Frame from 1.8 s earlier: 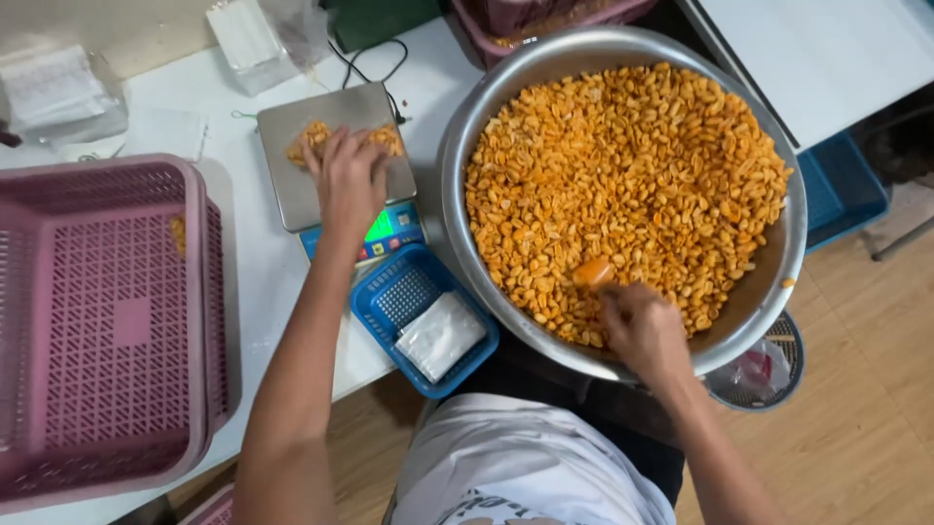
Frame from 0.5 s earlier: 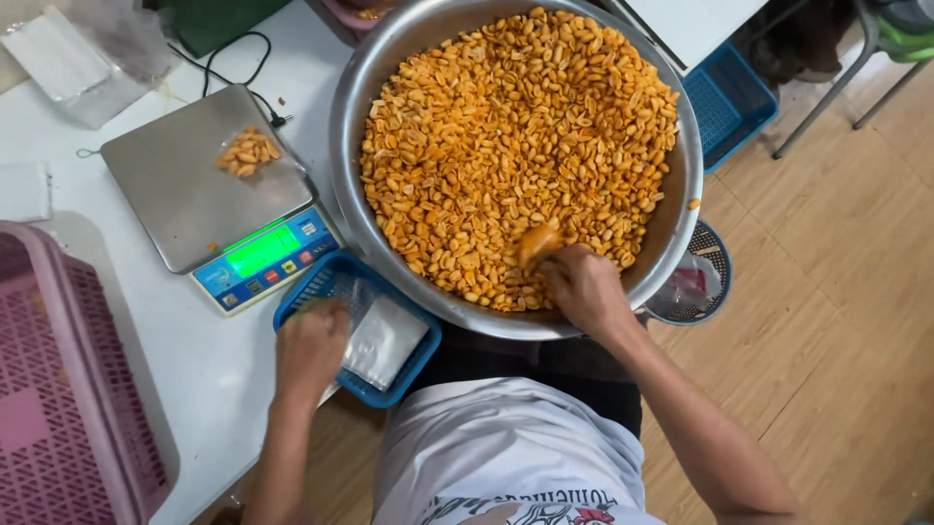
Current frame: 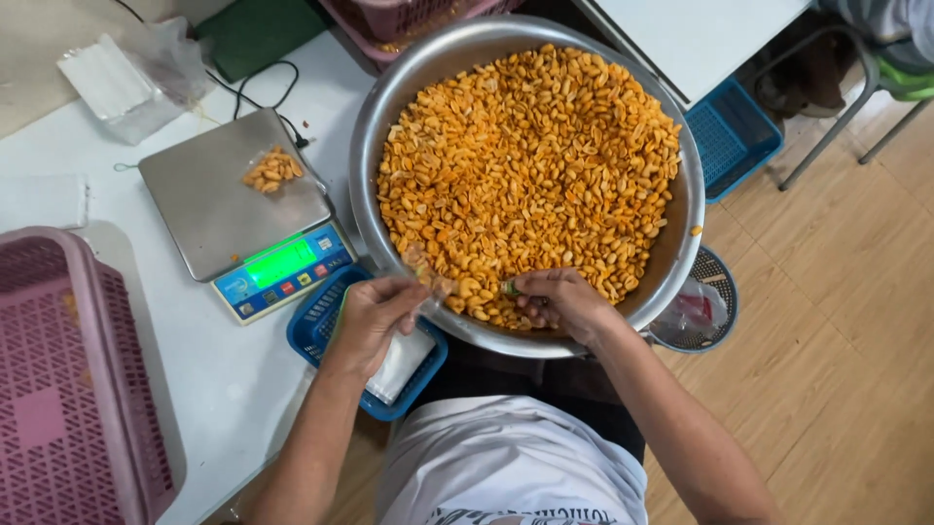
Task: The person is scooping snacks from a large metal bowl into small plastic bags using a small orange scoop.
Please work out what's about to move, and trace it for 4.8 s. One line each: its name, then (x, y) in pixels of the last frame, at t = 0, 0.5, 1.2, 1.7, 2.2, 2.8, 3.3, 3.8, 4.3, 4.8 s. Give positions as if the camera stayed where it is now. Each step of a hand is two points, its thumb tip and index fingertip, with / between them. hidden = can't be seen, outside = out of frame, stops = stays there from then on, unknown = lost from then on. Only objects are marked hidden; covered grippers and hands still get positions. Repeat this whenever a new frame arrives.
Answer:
small orange scoop: (476, 290) (484, 237) (495, 272) (501, 253) (530, 219) (521, 220) (529, 217) (556, 263) (587, 269) (474, 267)
small clear plastic snack bag: (273, 171) (273, 171) (273, 171) (318, 197) (476, 272) (472, 268) (443, 281) (340, 322) (225, 369) (95, 421)
small clear plastic snack bag: (423, 274) (478, 281) (216, 182) (179, 192) stops
small clear plastic snack bag: hidden hidden hidden hidden hidden hidden hidden hidden (364, 318) (422, 270)
left hand: (425, 291)/(423, 287) (486, 270)/(487, 267) (218, 188)/(215, 187) (288, 178)/(278, 170) (480, 296)/(480, 235) (472, 303)/(475, 235) (424, 291)/(426, 283) (73, 389)/(47, 410) (365, 323)/(360, 329) (420, 280)/(419, 277)
right hand: (518, 284)/(511, 287) (513, 271)/(507, 255) (510, 295)/(506, 284) (542, 265)/(533, 255) (568, 240)/(556, 228) (565, 237)/(552, 226) (578, 234)/(565, 222) (588, 279)/(579, 268) (593, 294)/(596, 297) (519, 269)/(511, 274)

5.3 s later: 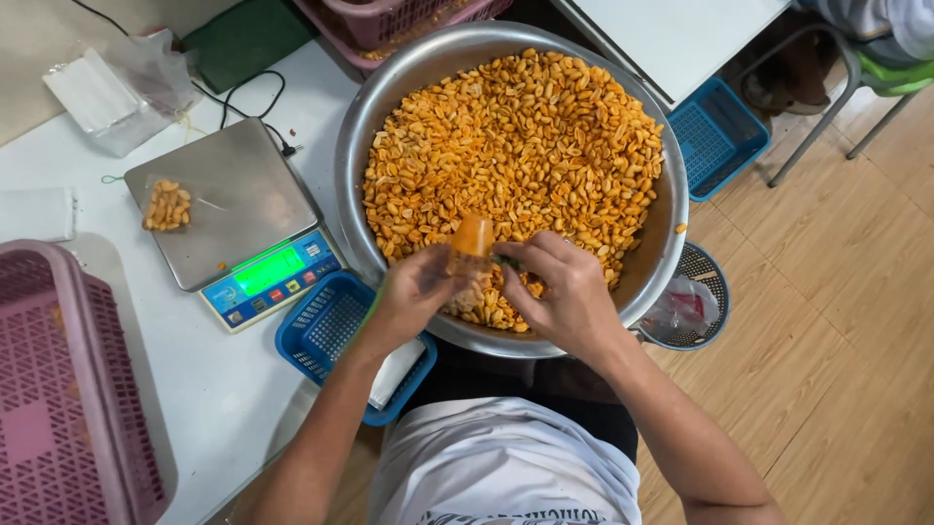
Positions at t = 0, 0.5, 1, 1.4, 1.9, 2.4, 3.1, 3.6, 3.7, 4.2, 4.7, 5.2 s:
small orange scoop: (473, 238) (511, 237) (484, 281) (473, 280) (488, 232) (560, 241) (580, 245) (458, 292) (455, 278) (465, 234) (517, 234) (491, 274)
small clear plastic snack bag: (166, 206) (166, 206) (170, 191) (285, 229) (457, 275) (23, 333) (61, 407) stops
small clear plastic snack bag: (466, 281) (359, 178) (250, 169) (250, 169) (250, 169) (250, 169) (250, 169) (250, 169) (250, 169) (250, 169) (250, 169) (235, 193)
small clear plastic snack bag: hidden hidden hidden hidden hidden hidden (358, 323) (409, 296) (411, 279) (461, 278) (260, 178) (158, 193)
left hand: (470, 271)/(472, 253) (357, 172)/(363, 174) (177, 204)/(168, 204) (294, 232)/(260, 205) (460, 297)/(457, 244) outside/(1, 361) (366, 328)/(359, 334) (398, 299)/(399, 295) (409, 292)/(406, 290) (462, 275)/(461, 252) (271, 176)/(262, 172) (214, 191)/(211, 193)
right hand: (505, 266)/(494, 253) (531, 266)/(527, 252) (516, 297)/(504, 288) (511, 292)/(498, 285) (524, 265)/(513, 249) (583, 268)/(580, 253) (580, 280)/(584, 281) (496, 285)/(488, 290) (498, 273)/(489, 276) (496, 269)/(485, 253) (539, 264)/(533, 253) (510, 295)/(505, 284)

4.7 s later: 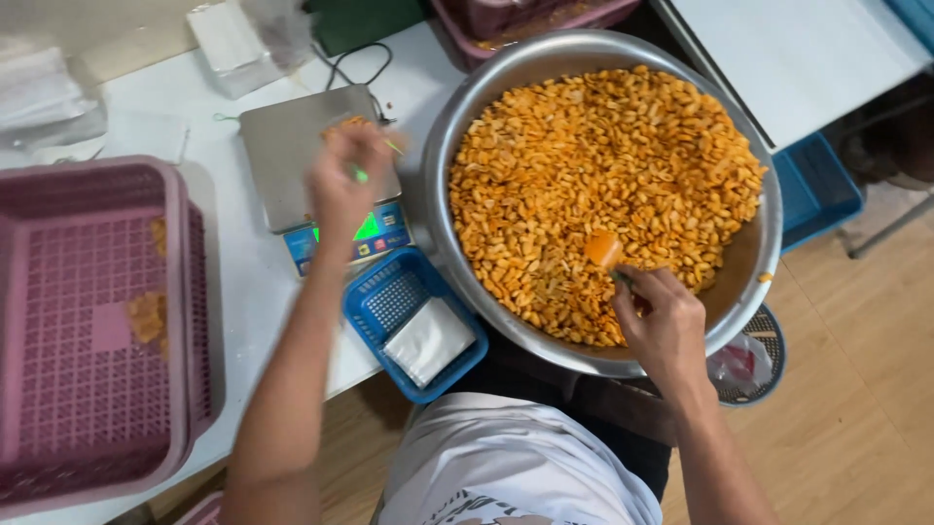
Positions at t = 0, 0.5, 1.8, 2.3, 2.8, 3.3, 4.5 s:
small orange scoop: (603, 249) (563, 283) (534, 294) (562, 239) (601, 233) (580, 268) (569, 294)
small clear plastic snack bag: (347, 131) (340, 156) (159, 417) stops
small clear plastic snack bag: (372, 146) (278, 143) (278, 143) (278, 143) (278, 143) (259, 143) (152, 380)
small clear plastic snack bag: hidden hidden (435, 301) (537, 277) (539, 278) (349, 135) (349, 135)
left hand: (382, 146)/(375, 141) (325, 150)/(322, 151) (427, 291)/(431, 279) (548, 279)/(543, 267) (535, 262)/(541, 258) (322, 160)/(322, 142) (396, 290)/(399, 294)
right hand: (620, 283)/(615, 272) (578, 308)/(575, 296) (573, 294)/(563, 297) (591, 274)/(584, 255) (651, 259)/(633, 242) (615, 289)/(606, 277) (580, 315)/(574, 309)

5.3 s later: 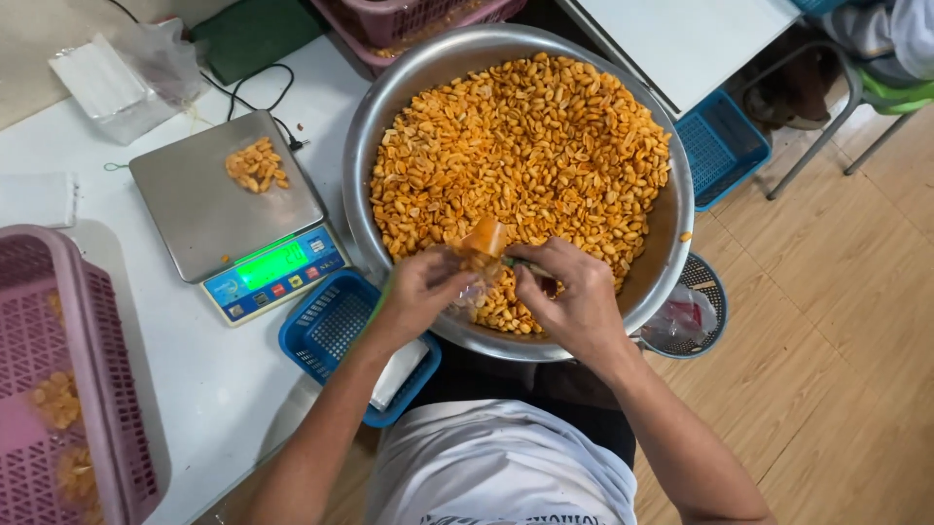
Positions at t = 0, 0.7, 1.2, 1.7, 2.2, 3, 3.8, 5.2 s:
small orange scoop: (485, 238) (540, 208) (524, 256) (522, 263) (517, 267) (518, 266) (521, 267) (494, 229)
small clear plastic snack bag: (255, 166) (255, 166) (255, 166) (362, 241) (496, 274) (517, 246) (59, 442) (50, 449)
small clear plastic snack bag: (473, 280) (496, 276) (189, 182) (175, 186) stops
left hand: (485, 276)/(479, 259) (495, 268)/(498, 260) (205, 192)/(199, 170) (301, 187)/(338, 215) (493, 278)/(506, 251) (503, 241)/(518, 226) (79, 433)/(43, 425) (497, 278)/(494, 251)
right hand: (517, 267)/(507, 251) (573, 239)/(565, 223) (545, 284)/(541, 272) (540, 290)/(536, 278) (543, 289)/(537, 276) (541, 288)/(535, 275) (545, 289)/(542, 275) (526, 265)/(516, 250)

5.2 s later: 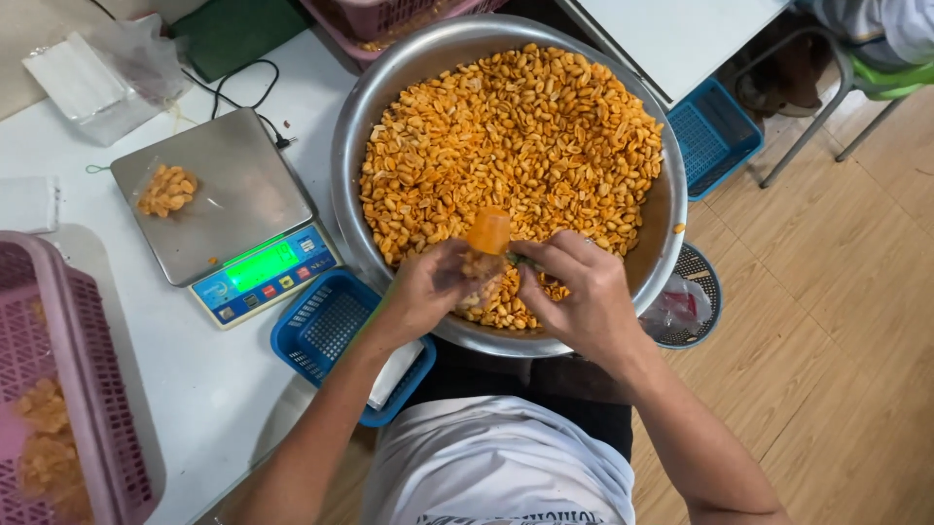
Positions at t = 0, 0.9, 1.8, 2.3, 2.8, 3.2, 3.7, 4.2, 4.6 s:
small orange scoop: (487, 230) (503, 250) (580, 254) (456, 286) (466, 234) (518, 199) (507, 249) (520, 256) (573, 211)
small clear plastic snack bag: (166, 191) (151, 185) (19, 356) (19, 356) (19, 356) (19, 356) (19, 356) hidden hidden
small clear plastic snack bag: (479, 274) (249, 172) (249, 172) (249, 172) (249, 172) (249, 172) (249, 172) (43, 250) (20, 334)
small clear plastic snack bag: hidden hidden hidden (375, 311) (456, 277) (486, 261) (201, 177) (181, 190) (181, 190)
left hand: (492, 279)/(488, 251) (169, 202)/(156, 183) (372, 334)/(358, 331) (364, 309)/(371, 301) (467, 275)/(459, 259) (484, 259)/(486, 241) (201, 184)/(200, 185) outside (224, 290)/(201, 264)
right hand: (521, 266)/(511, 251) (524, 280)/(521, 264) (595, 271)/(600, 281) (494, 281)/(485, 284) (498, 268)/(491, 251) (547, 236)/(539, 220) (525, 273)/(525, 262) (546, 278)/(541, 262) (591, 231)/(605, 262)

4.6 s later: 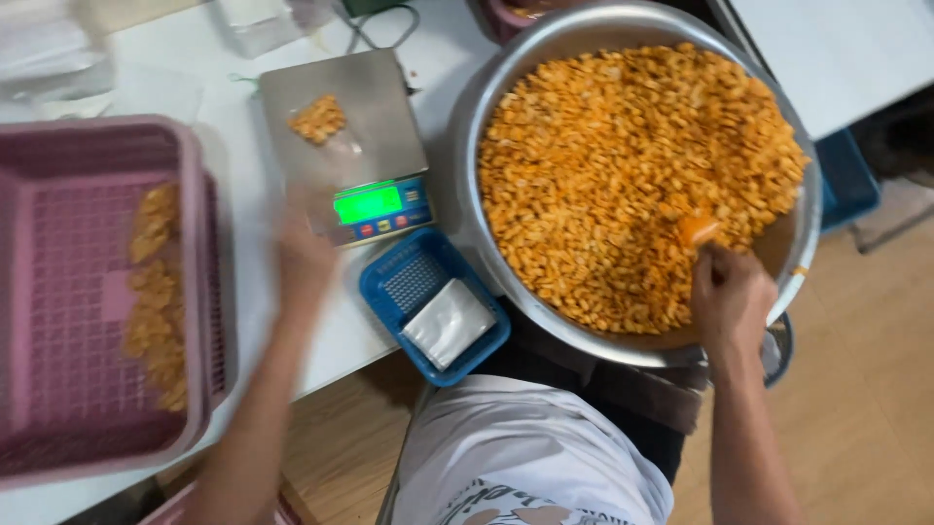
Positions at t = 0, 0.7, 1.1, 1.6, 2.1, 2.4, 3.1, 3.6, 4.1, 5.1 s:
small orange scoop: (698, 229) (554, 279) (579, 238) (628, 214) (613, 239) (592, 255) (637, 223) (660, 242) (640, 254) (562, 244)
small blue plastic basket: (435, 306) (435, 306) (434, 329) stops
small clear plastic snack bag: (318, 120) (318, 120) (318, 120) (318, 120) (318, 120) (318, 120) (578, 267) (167, 298) (148, 389) hidden
small clear plastic snack bag: hidden (426, 261) (514, 258) (588, 250) (464, 103) (384, 114) stops
left hand: (342, 224)/(331, 195) (417, 268)/(432, 259) (520, 269)/(510, 265) (591, 265)/(599, 237) (461, 106)/(459, 103) (321, 149)/(317, 124) (581, 298)/(592, 233) (196, 316)/(181, 317) (431, 328)/(419, 310) (523, 258)/(519, 257)
right hand: (711, 255)/(719, 289) (596, 281)/(584, 278) (628, 258)/(611, 249) (658, 255)/(655, 234) (627, 271)/(622, 258) (622, 285)/(607, 268) (683, 260)/(671, 241) (706, 265)/(695, 256) (681, 277)/(673, 267) (609, 263)/(593, 260)

